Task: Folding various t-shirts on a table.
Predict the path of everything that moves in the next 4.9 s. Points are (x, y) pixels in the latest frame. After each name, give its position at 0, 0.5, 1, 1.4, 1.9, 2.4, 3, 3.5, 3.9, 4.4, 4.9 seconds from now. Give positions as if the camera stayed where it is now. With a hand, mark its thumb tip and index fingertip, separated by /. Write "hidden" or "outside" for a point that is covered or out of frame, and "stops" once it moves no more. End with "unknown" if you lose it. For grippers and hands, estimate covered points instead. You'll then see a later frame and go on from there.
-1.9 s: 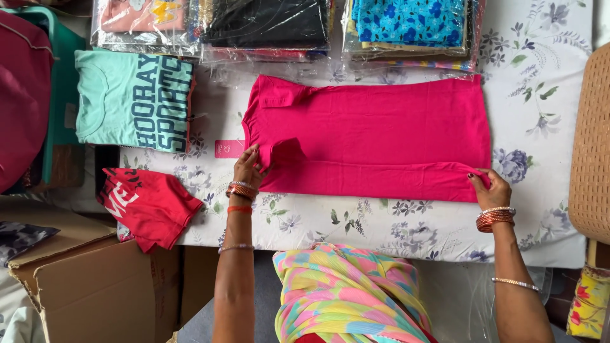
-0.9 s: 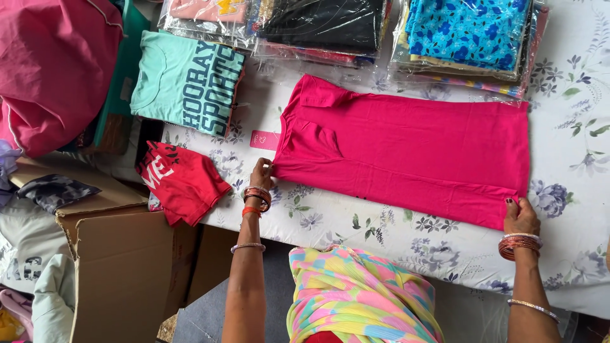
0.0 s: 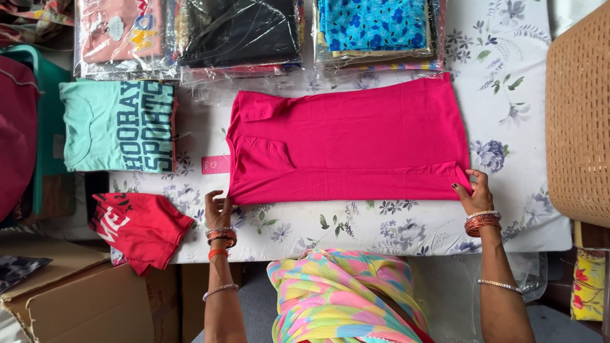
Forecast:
bright pink t-shirt: (348, 145) (349, 145) (347, 143) (356, 144) (352, 143) (339, 157) (331, 156) (325, 156) (323, 152) (331, 147) (339, 145)
left hand: (230, 199)/(222, 193) (249, 195)/(240, 184) (290, 189)/(277, 172) (265, 186)/(245, 175) (287, 197)/(266, 182) (227, 210)/(213, 204) (227, 210)/(216, 206) (233, 188)/(241, 189) (228, 183)/(221, 179) (261, 194)/(252, 168) (263, 186)/(262, 165)
right hand: (452, 185)/(471, 171) (426, 183)/(443, 168) (398, 186)/(410, 163) (446, 172)/(466, 154) (393, 184)/(403, 159) (379, 177)/(396, 157) (266, 169)/(269, 147) (255, 175)/(255, 173) (269, 196)/(259, 189) (264, 203)/(263, 175) (410, 158)/(427, 139)

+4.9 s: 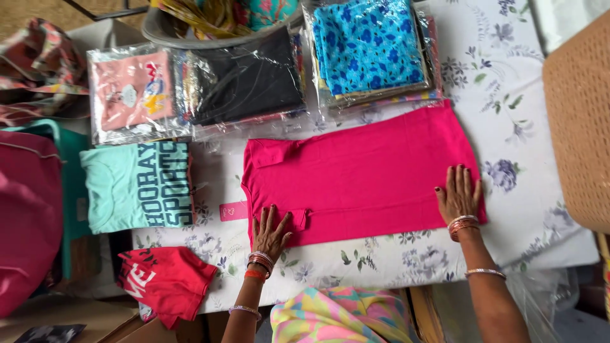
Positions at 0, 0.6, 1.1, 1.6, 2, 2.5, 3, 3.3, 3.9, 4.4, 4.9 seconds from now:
bright pink t-shirt: (362, 181) (364, 179) (368, 180) (369, 186) (354, 189) (357, 192) (361, 193) (360, 196) (369, 192) (369, 198) (367, 199)
left hand: (291, 231)/(288, 210) (285, 165)/(272, 141) (266, 156)/(265, 142) (262, 174)/(268, 162) (264, 180)/(266, 171) (263, 180)/(266, 172) (262, 193)/(268, 184) (260, 203)/(268, 196) (258, 217)/(268, 201) (243, 175)/(233, 179) (242, 182)/(233, 178)
right hand: (436, 186)/(451, 165) (430, 128)/(415, 107) (437, 122)/(424, 104) (458, 139)/(460, 128) (437, 130)/(444, 125) (445, 129)/(452, 121) (454, 142)/(458, 136) (457, 166)/(459, 158) (455, 174)/(449, 163) (409, 194)/(411, 175) (410, 194)/(412, 176)

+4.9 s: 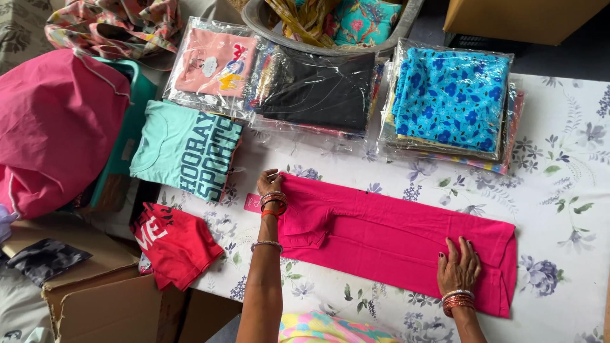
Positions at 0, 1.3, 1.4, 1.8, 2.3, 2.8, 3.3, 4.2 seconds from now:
left hand: (282, 177)/(275, 170) (320, 205)/(305, 183) (308, 213)/(301, 196) (295, 213)/(296, 208) (287, 208)/(293, 207) (287, 212)/(280, 201) (300, 207)/(296, 195) (329, 215)/(324, 193)
right hand: (440, 253)/(449, 236) (496, 223)/(523, 209) (482, 224)/(506, 206) (336, 231)/(330, 229) (331, 218)/(329, 217) (338, 211)/(340, 205) (322, 227)/(331, 199) (365, 235)/(374, 211)

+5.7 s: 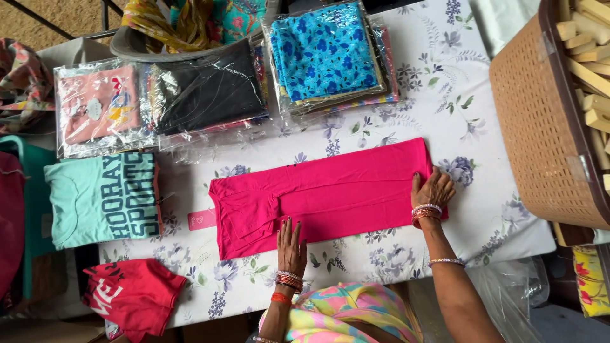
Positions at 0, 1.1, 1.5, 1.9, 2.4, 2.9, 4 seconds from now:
bright pink t-shirt: (324, 198) (325, 201) (308, 204) (287, 207) (268, 217) (257, 218) (265, 215)
left hand: (303, 238)/(298, 221) (312, 222)/(304, 208) (312, 229)/(305, 216) (268, 258)/(263, 246) (206, 282)/(203, 270) (186, 280)/(188, 270) (319, 247)/(322, 242)
right hand: (416, 173)/(437, 167) (410, 168)/(412, 165) (370, 170)/(373, 164) (304, 184)/(306, 182) (242, 208)/(248, 206) (232, 222)/(234, 209) (302, 174)/(308, 172)

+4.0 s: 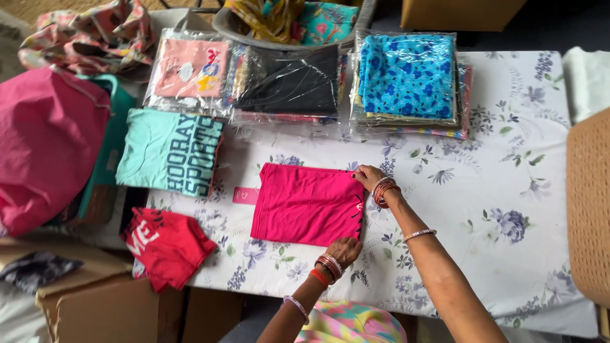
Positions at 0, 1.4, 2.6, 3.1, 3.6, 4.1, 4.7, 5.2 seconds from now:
bright pink t-shirt: (309, 205) (364, 220) (353, 222) (356, 223) (360, 217) (356, 209) (356, 211) (359, 214)
left hand: (352, 249)/(357, 245) (347, 237)/(335, 214) (307, 184)/(308, 180) (352, 208)/(345, 188) (330, 187)/(322, 170) (332, 223)/(324, 203) (367, 213)/(358, 191) (322, 186)/(316, 169)
right hand: (354, 176)/(360, 177) (371, 250)/(377, 223) (374, 218)/(387, 195) (363, 213)/(364, 192) (400, 190)/(420, 172) (374, 226)/(385, 205) (353, 225)/(362, 203) (401, 187)/(422, 169)

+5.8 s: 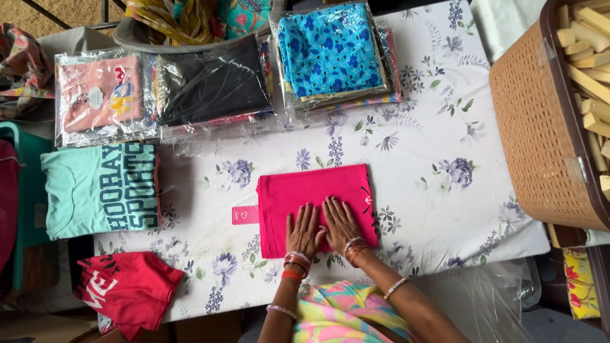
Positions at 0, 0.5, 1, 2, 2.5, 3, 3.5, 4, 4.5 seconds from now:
bright pink t-shirt: (316, 211) (317, 215) (320, 210) (333, 229) (320, 215) (320, 217) (318, 215) (318, 214) (312, 217)
left hand: (323, 227)/(312, 204) (280, 251)/(264, 232) (264, 253)/(274, 243) (267, 206)/(268, 208) (264, 200)/(254, 195) (280, 238)/(268, 211) (315, 243)/(310, 220) (302, 244)/(289, 227) (285, 195)/(264, 182)
right hand: (326, 221)/(330, 198) (366, 237)/(380, 211) (364, 252)/(364, 232) (380, 196)/(381, 198) (372, 206)/(375, 190) (378, 243)/(386, 216) (325, 241)/(321, 217) (349, 218)/(357, 193) (337, 185)/(345, 161)

